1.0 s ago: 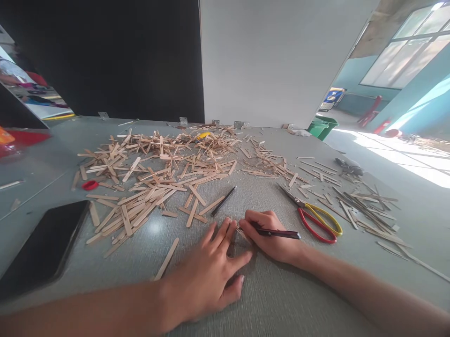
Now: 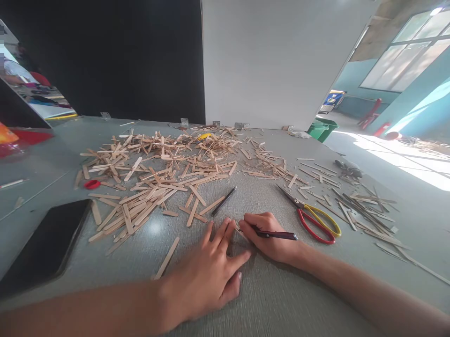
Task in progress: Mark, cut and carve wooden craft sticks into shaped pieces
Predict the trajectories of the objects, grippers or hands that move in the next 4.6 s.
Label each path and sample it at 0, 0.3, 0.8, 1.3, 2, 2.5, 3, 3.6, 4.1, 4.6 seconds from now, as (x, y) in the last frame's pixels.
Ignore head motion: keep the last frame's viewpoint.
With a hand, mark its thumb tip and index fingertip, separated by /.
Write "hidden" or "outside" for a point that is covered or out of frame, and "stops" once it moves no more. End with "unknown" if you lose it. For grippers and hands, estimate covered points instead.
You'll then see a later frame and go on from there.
marked wooden craft stick: (240, 234) (242, 234) (241, 233) (240, 233) (240, 233) (240, 232) (241, 232) (240, 232) (240, 232) (229, 239)
left hand: (242, 274)/(248, 252) (241, 274)/(250, 247) (243, 274)/(250, 248) (243, 275)/(251, 247) (242, 275)/(250, 249) (239, 275)/(247, 247) (239, 273)/(252, 245) (243, 275)/(248, 248) (243, 274)/(248, 246) (202, 264)/(219, 253)
right hand: (239, 224)/(257, 236) (240, 220)/(257, 233) (237, 220)/(251, 232) (236, 225)/(252, 236) (239, 220)/(256, 232) (237, 220)/(250, 232) (238, 219)/(252, 230) (236, 221)/(247, 232) (236, 222)/(246, 232) (246, 211)/(247, 211)

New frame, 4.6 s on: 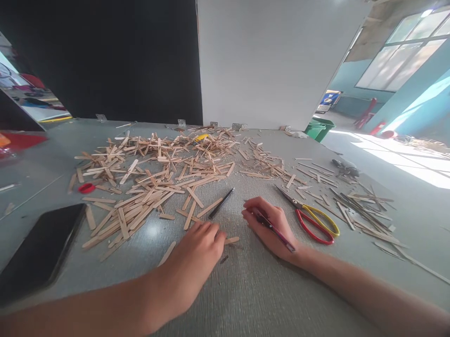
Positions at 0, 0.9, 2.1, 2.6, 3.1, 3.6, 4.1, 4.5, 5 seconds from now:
dark red craft knife: (271, 228) (265, 224) hidden (237, 223) (238, 226) (235, 229) (235, 231) (234, 233) (234, 237)
marked wooden craft stick: (227, 242) (225, 226) (209, 217) (216, 221) (222, 223) (222, 227) (221, 229) (221, 232) (222, 233)
left hand: (200, 268)/(217, 256) (239, 242)/(220, 175) (217, 221)/(211, 220) (226, 227)/(208, 233) (222, 227)/(209, 240) (222, 230)/(211, 245) (217, 233)/(208, 251) (218, 234)/(207, 256) (221, 237)/(207, 260)
right hand: (244, 213)/(245, 213) (248, 209)/(246, 201) (240, 226)/(229, 216) (239, 228)/(235, 224) (255, 229)/(247, 232) (252, 226)/(250, 233) (250, 228)/(249, 235) (250, 230)/(249, 237) (252, 235)/(250, 243)

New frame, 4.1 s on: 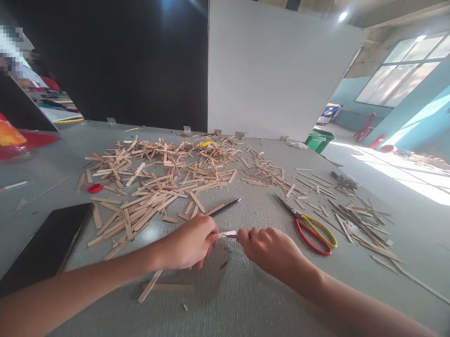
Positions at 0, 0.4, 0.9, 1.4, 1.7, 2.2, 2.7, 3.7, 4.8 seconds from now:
dark red craft knife: (236, 237) (234, 239) (234, 242) (234, 240) (234, 234) (241, 235) (239, 250) (243, 247) (239, 237)
marked wooden craft stick: (222, 234) (222, 237) (224, 238) (224, 236) (223, 230) (222, 230) (227, 239) (231, 245) (228, 228)
left hand: (218, 237)/(210, 254) (220, 238)/(209, 259) (222, 241)/(208, 263) (221, 247)/(211, 268) (218, 238)/(212, 255) (219, 233)/(208, 250) (219, 251)/(217, 266) (223, 258)/(221, 276) (224, 241)/(220, 258)
right hand: (250, 234)/(249, 242) (250, 236)/(249, 243) (252, 242)/(250, 249) (253, 247)/(247, 252) (255, 242)/(244, 237) (263, 244)/(254, 243) (240, 262)/(253, 266) (261, 253)/(250, 256) (246, 248)/(241, 253)

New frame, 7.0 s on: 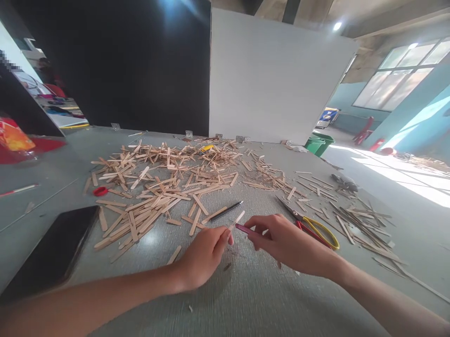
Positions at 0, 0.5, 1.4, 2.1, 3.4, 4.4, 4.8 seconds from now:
dark red craft knife: (252, 233) (257, 213) (257, 254) (255, 261) (255, 245) (279, 231) (279, 231)
marked wooden craft stick: (235, 223) (243, 205) (236, 222) (237, 222) (234, 243) (247, 228) (254, 197)
left hand: (230, 229)/(229, 248) (232, 227)/(234, 237) (230, 231)/(225, 253) (230, 233)/(224, 253) (250, 252)/(233, 240) (252, 237)/(258, 240) (261, 197)/(251, 214)
right hand: (250, 235)/(247, 242) (258, 217)/(264, 238) (242, 247)/(244, 259) (236, 248)/(242, 260) (261, 244)/(276, 258) (309, 227)/(306, 226) (295, 225)/(300, 236)

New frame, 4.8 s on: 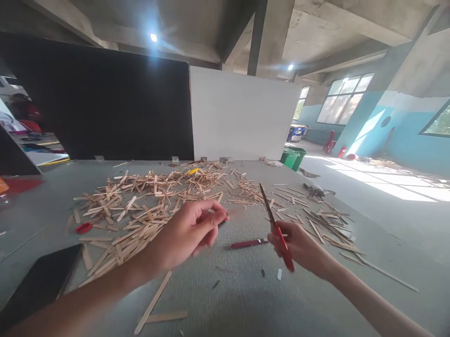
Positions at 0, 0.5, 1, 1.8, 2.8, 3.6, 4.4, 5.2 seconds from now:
marked wooden craft stick: (226, 214) (244, 228) (254, 248) (220, 209) (229, 220) (228, 226) (226, 227) (222, 207)
scissors with red and yellow handles: (276, 231) (258, 280) (247, 266) (226, 238) (236, 251) (235, 257) (235, 258) (233, 254)
left hand: (230, 214)/(226, 228) (244, 236)/(240, 258) (249, 252)/(252, 265) (215, 213)/(215, 241) (214, 230)/(219, 246) (216, 234)/(213, 258) (216, 230)/(216, 253) (211, 217)/(209, 244)
right hand: (268, 234)/(275, 243) (268, 313)/(244, 299) unknown

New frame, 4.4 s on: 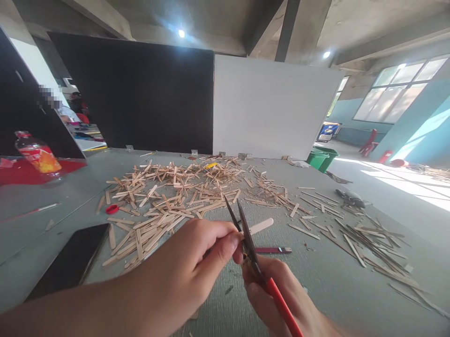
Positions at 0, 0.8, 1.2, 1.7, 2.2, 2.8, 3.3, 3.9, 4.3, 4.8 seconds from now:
marked wooden craft stick: (249, 232) (246, 208) (252, 226) (254, 233) (253, 234) (250, 234) (246, 227) (232, 217) (238, 224) (242, 233)
scissors with red and yellow handles: (259, 271) (258, 268) (261, 273) (260, 272) (260, 272) (258, 272) (255, 265) (255, 257) (258, 253) (272, 240)
left hand: (238, 234)/(235, 261) (233, 219)/(228, 250) (244, 234)/(249, 277) (247, 239)/(253, 293) (245, 238)/(243, 289) (238, 239)/(236, 264) (238, 232)/(228, 268) (228, 221)/(210, 247) (230, 234)/(231, 240) (227, 251)/(226, 265)
right hand: (245, 283)/(256, 296) (255, 292)/(248, 296) (264, 315)/(238, 287) (256, 306)/(238, 288) (249, 295)/(248, 301) (251, 280)/(258, 300) (251, 276)/(256, 295) (247, 266)/(248, 286) (247, 264)/(254, 283) (265, 244)/(258, 268)

